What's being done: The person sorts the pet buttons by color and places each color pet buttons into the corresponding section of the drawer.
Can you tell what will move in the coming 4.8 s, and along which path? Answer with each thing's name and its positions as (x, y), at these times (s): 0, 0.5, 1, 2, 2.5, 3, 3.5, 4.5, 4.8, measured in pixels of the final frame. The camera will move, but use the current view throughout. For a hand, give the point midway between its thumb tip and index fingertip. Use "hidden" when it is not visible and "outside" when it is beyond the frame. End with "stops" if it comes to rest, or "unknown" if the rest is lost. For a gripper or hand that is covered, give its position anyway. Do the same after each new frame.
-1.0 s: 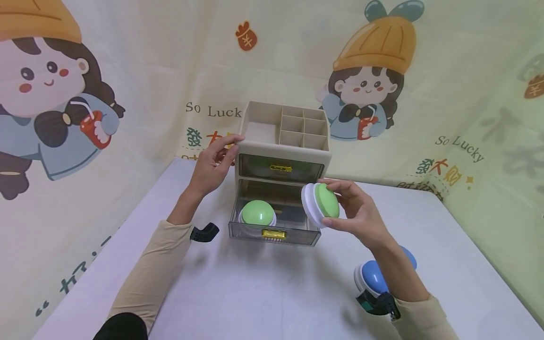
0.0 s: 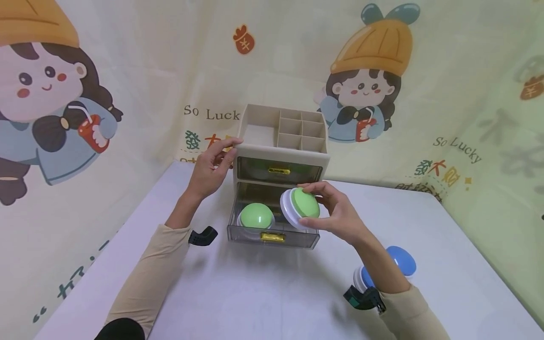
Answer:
green pet button: (300, 207) (293, 214) (293, 219) stops
right hand: (303, 207) (296, 213) (310, 203) (300, 231) (291, 245) (280, 269) (270, 279) (270, 246) (271, 239)

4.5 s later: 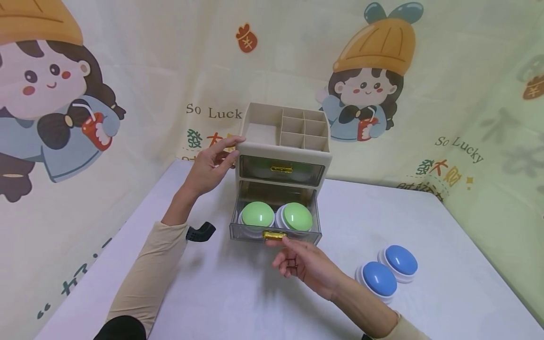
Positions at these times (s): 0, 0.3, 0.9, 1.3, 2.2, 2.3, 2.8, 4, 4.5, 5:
translucent drawer with gold handle: (275, 225) (276, 219) (277, 205) (277, 198) (277, 194) stops
translucent drawer with gold handle: hidden hidden hidden (273, 212) (273, 212) (273, 212) (273, 212) (274, 212) (273, 219) (270, 231)
right hand: (273, 245) (274, 238) (275, 218) (275, 206) (274, 200) (271, 207) (271, 218) (274, 216) (273, 229) (268, 249)

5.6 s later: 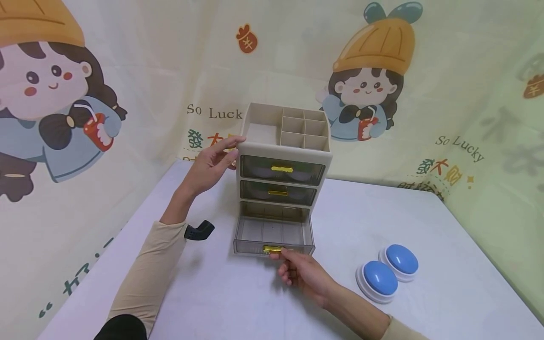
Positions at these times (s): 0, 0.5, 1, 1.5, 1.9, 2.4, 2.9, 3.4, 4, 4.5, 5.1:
right hand: (274, 258) (272, 276) (282, 278) (303, 273) (316, 270) (324, 269) (347, 266) (365, 265) (373, 264) (363, 276) (363, 273)

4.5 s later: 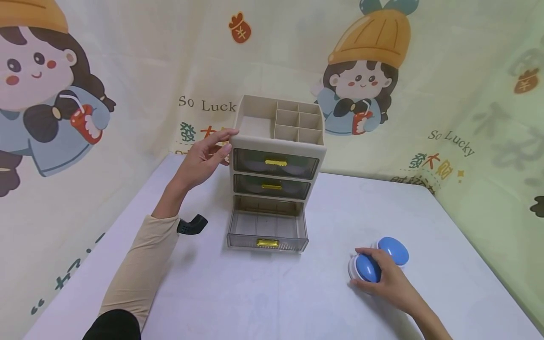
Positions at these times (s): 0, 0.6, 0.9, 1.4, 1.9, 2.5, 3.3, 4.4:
blue pet button: (366, 270) (366, 270) (366, 267) (351, 269) (342, 268) (336, 252) (319, 243) (301, 230)
right hand: (355, 268) (355, 266) (356, 263) (340, 268) (330, 266) (323, 252) (309, 243) (292, 230)

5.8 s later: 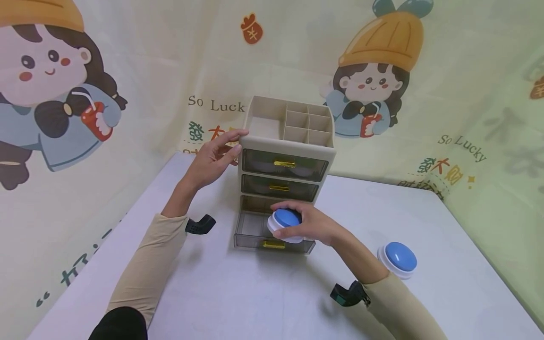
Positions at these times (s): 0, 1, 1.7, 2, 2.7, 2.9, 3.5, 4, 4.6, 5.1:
blue pet button: (286, 223) (271, 218) (263, 218) (261, 217) (257, 227) stops
right hand: (272, 223) (257, 217) (250, 216) (248, 214) (251, 209) (252, 210) (258, 212) (269, 215) (279, 220) (287, 224)

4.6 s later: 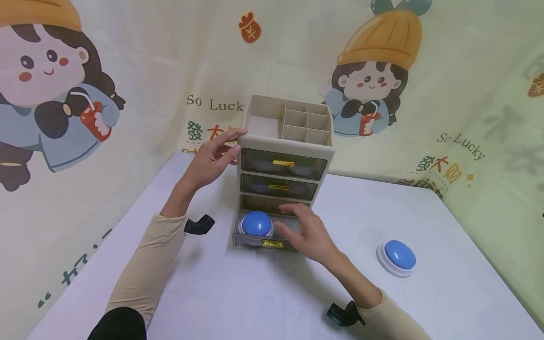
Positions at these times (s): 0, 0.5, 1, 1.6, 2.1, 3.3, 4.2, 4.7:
right hand: (277, 219) (286, 222) (296, 223) (310, 224) (315, 228) (341, 233) (372, 232) (380, 236)

